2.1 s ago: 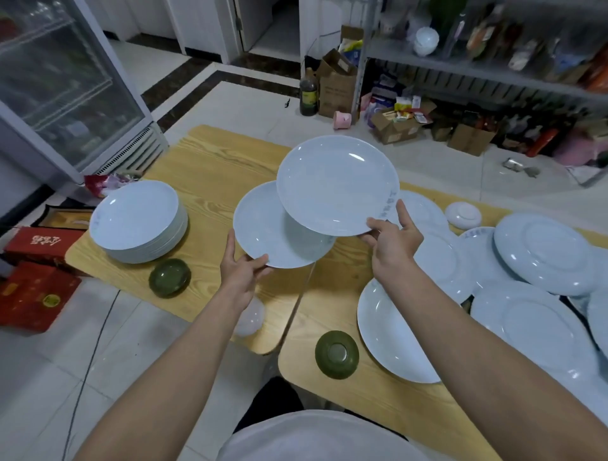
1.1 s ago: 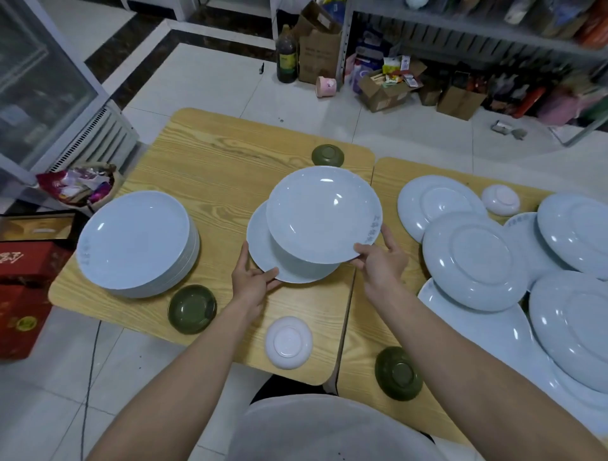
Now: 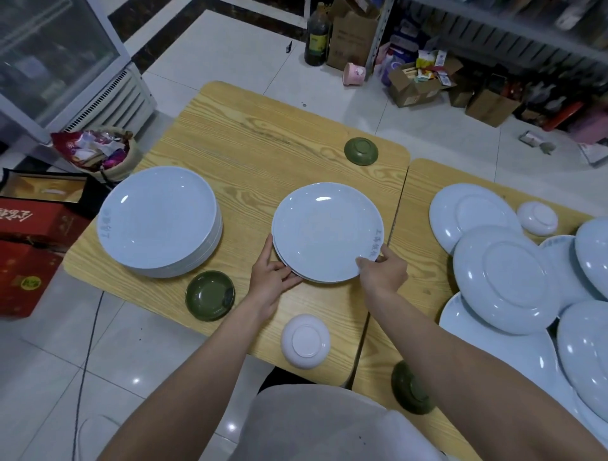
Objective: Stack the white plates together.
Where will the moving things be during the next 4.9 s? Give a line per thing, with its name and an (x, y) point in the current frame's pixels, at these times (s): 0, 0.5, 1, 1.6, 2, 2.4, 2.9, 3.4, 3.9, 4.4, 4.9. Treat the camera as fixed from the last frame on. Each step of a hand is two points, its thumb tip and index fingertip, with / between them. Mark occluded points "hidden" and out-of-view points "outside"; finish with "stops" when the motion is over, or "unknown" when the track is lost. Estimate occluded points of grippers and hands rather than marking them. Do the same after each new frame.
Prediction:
white plate with lettering: (506, 278) (506, 278) (506, 278) (506, 278) (506, 278) (506, 278) (506, 278) (511, 280) (504, 278) (538, 259) outside
left hand: (293, 270)/(273, 235) (291, 269)/(273, 235) (295, 271)/(289, 233) (421, 281)/(411, 245) (539, 332)/(528, 284) (556, 316)/(546, 271) (525, 293)/(515, 257) (501, 277)/(475, 258) (491, 271)/(465, 247) (529, 260)/(495, 249) (596, 219)/(580, 228)
right hand: (358, 261)/(363, 245) (353, 262)/(365, 253) (367, 257)/(376, 252) (473, 312)/(489, 270) (572, 351)/(596, 303) (590, 331)/outside (581, 307)/(597, 280) (555, 286)/(563, 277) (544, 288)/(557, 274) (581, 278)/(589, 264) outside

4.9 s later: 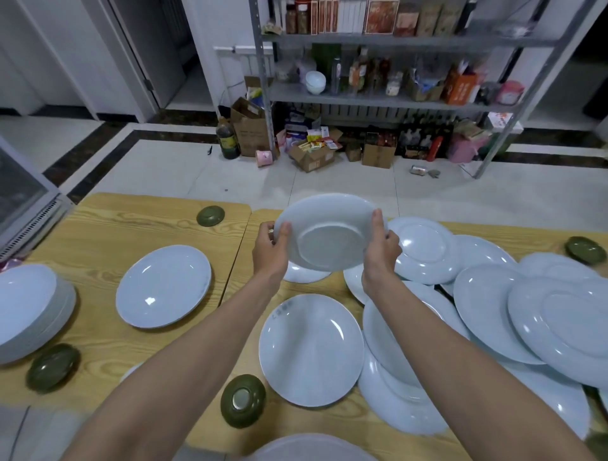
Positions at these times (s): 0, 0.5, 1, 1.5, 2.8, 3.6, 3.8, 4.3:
white plate with lettering: (328, 233) (326, 245) (329, 257) (346, 257) (350, 294) (320, 275) (308, 278) (257, 264)
white plate with lettering: (312, 350) (312, 350) (312, 350) (312, 350) (311, 349) (280, 318) (259, 311) (203, 291)
left hand: (286, 221)/(286, 230) (285, 255)/(282, 238) (285, 277)/(276, 248) (288, 321)/(285, 298) (264, 347)/(270, 321) (245, 342)/(225, 306) (231, 341)/(207, 309) (175, 322)/(151, 298)
right hand: (377, 210)/(379, 229) (368, 256)/(369, 247) (365, 285)/(372, 255) (372, 294)/(389, 267) (371, 340)/(399, 317) (348, 320)/(371, 292) (338, 321)/(357, 290) (284, 302)/(306, 274)

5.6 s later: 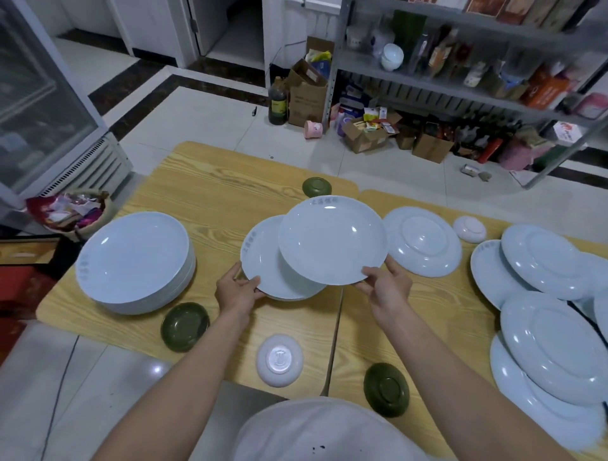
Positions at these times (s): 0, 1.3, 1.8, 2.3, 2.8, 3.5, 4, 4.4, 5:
white plate with lettering: (333, 240) (293, 255) (292, 256) (291, 255) (289, 249) (289, 249) hidden hidden hidden
white plate with lettering: (277, 260) (288, 299) hidden hidden hidden hidden hidden hidden hidden
left hand: (260, 280)/(237, 263) (255, 286)/(241, 265) (256, 285)/(240, 264) (254, 282)/(240, 264) (376, 278)/(372, 248) outside outside outside outside
right hand: (360, 270)/(376, 250) (321, 282)/(329, 265) (317, 284)/(331, 268) (317, 285)/(326, 275) (403, 299)/(414, 261) outside outside outside outside

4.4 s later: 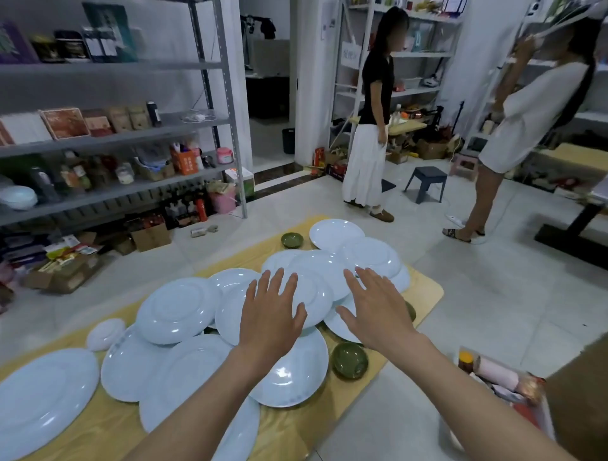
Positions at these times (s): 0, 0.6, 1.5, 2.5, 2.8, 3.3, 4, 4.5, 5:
white plate with lettering: (304, 296) (304, 296) (295, 302) (297, 238) (308, 233) (317, 246) (331, 249) (362, 232) (365, 236)
left hand: (301, 298)/(293, 269) (316, 270)/(304, 252) (281, 291)/(256, 295) (278, 241)/(262, 239) (271, 228)/(273, 235) (288, 255)/(286, 250) (296, 259)/(287, 245) (331, 273)/(318, 259) (346, 286)/(330, 275)
right hand: (336, 299)/(346, 263) (341, 263)/(341, 237) (312, 277)/(324, 271) (323, 219)/(331, 224) (340, 215)/(345, 218) (354, 223)/(352, 225) (364, 258)/(366, 233) (391, 247)/(398, 226) (398, 249)/(399, 228)

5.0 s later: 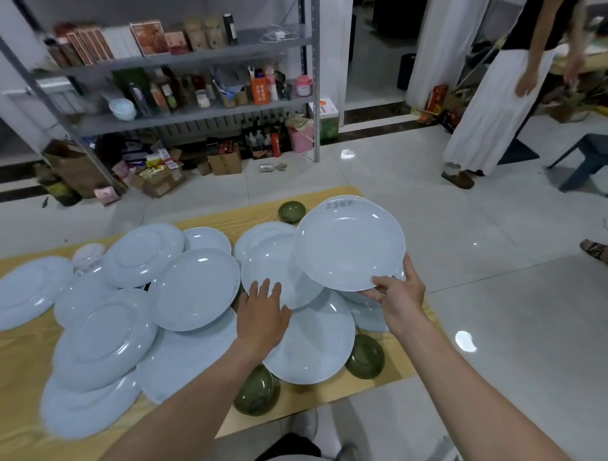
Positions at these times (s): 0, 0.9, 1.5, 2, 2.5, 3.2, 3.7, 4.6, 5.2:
white plate with lettering: (350, 242) (343, 240) (341, 237) (319, 251) (206, 306) outside outside outside outside
white plate with lettering: (279, 271) (279, 272) (282, 272) (251, 275) (143, 333) outside outside outside outside
left hand: (285, 302)/(277, 279) (273, 298)/(259, 289) (273, 296)/(248, 272) (255, 309)/(215, 292) (157, 373)/(102, 359) outside outside outside outside
right hand: (370, 283)/(398, 250) (363, 275)/(388, 248) (361, 274)/(388, 244) (344, 289)/(370, 251) (250, 337)/(278, 281) outside outside outside outside

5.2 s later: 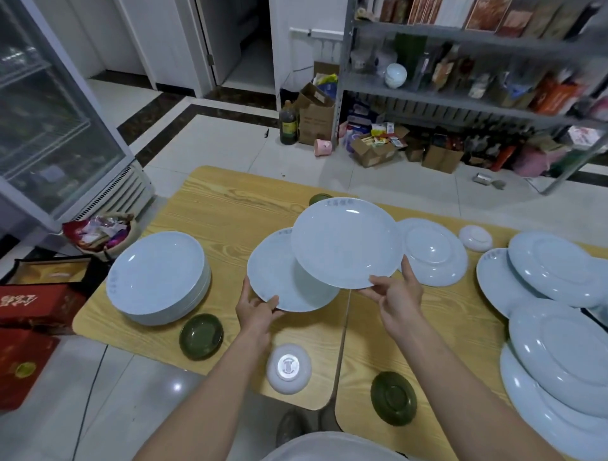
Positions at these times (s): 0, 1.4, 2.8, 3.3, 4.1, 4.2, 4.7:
white plate with lettering: (347, 242) (305, 271) (300, 267) (298, 257) (298, 257) (298, 257) hidden
white plate with lettering: (287, 273) (294, 308) hidden hidden hidden hidden hidden
left hand: (281, 299)/(249, 276) (266, 291)/(253, 272) (256, 284)/(261, 274) (355, 289)/(352, 262) outside outside outside
right hand: (367, 279)/(393, 251) (325, 294)/(344, 265) (330, 288)/(336, 285) (391, 309)/(400, 275) outside outside outside

